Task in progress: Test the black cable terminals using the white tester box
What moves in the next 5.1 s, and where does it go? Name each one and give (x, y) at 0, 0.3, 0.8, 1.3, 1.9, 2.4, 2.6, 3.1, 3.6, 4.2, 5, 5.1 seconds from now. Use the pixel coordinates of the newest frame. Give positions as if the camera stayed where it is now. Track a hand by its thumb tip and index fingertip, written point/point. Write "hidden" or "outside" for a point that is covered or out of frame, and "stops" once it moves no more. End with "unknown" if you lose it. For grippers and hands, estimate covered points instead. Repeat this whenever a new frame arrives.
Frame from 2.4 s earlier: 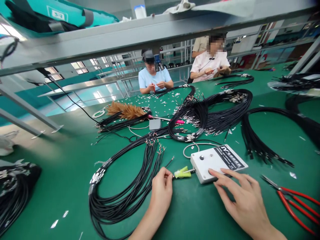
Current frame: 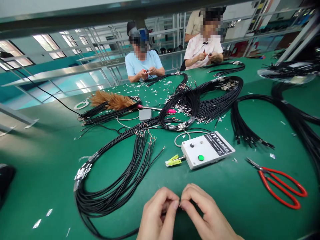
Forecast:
black cable with metal terminals: (124, 236) (124, 237) (126, 238) (125, 239) outside outside outside outside outside (120, 238) stops
right hand: (184, 198)/(186, 212) (184, 201)/(185, 211) (183, 203)/(185, 218) (185, 202)/(187, 218) (184, 205)/(186, 218) (184, 204)/(183, 214) (186, 205)/(183, 206) (185, 206)/(183, 208) (186, 206)/(184, 207) (185, 201)/(185, 211) (187, 192)/(186, 194) (184, 193)/(185, 201)

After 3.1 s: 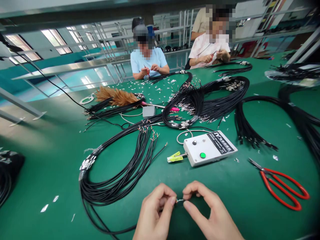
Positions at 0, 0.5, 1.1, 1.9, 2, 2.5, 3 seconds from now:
black cable with metal terminals: (120, 231) (121, 231) (122, 225) (121, 224) (122, 223) (121, 226) (119, 223)
left hand: (177, 196)/(176, 207) (176, 197)/(176, 207) (180, 193)/(180, 203) (176, 189)/(176, 198) (177, 189)/(177, 198) (176, 189)/(176, 198) (177, 200)/(177, 212)
right hand: (185, 201)/(183, 202) (186, 200)/(184, 201) (186, 195)/(184, 205) (188, 187)/(186, 188) (184, 188)/(185, 196) (192, 189)/(190, 191) (184, 195)/(183, 205)

